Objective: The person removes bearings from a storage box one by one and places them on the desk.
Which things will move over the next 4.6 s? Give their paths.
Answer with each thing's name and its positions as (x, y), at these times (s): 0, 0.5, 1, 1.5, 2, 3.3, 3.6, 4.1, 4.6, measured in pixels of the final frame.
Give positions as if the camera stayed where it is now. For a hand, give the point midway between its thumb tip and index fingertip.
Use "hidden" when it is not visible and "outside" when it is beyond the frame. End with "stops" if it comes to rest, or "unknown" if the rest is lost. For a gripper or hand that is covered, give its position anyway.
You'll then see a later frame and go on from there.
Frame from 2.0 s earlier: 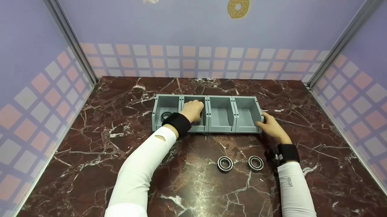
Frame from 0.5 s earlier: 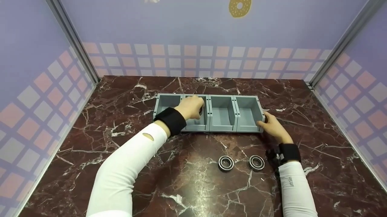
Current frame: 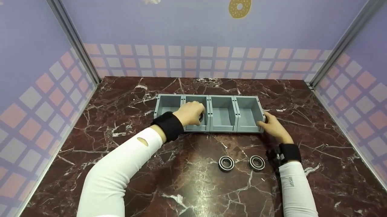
black and silver ball bearing: (201, 116) (201, 122) (200, 130) (198, 137) (198, 146) (202, 165) stops

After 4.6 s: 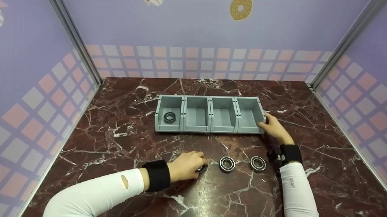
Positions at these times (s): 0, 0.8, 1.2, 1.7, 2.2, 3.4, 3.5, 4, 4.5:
left hand: (199, 167) (200, 167) (199, 165) (199, 157) (190, 145) (172, 120) (172, 118) (173, 112) (174, 109)

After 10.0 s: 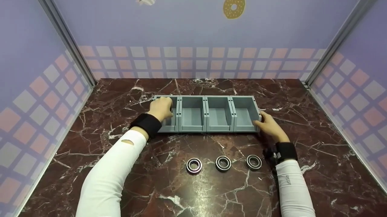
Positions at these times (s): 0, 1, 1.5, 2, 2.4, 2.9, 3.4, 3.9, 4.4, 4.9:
black and silver ball bearing: (171, 109) (169, 111) (168, 113) (167, 117) (167, 121) (167, 129) (168, 135) (168, 143) (166, 150) (165, 158)
left hand: (169, 109) (167, 110) (167, 112) (167, 116) (166, 122) (166, 130) (168, 136) (167, 144) (165, 151) (164, 159)

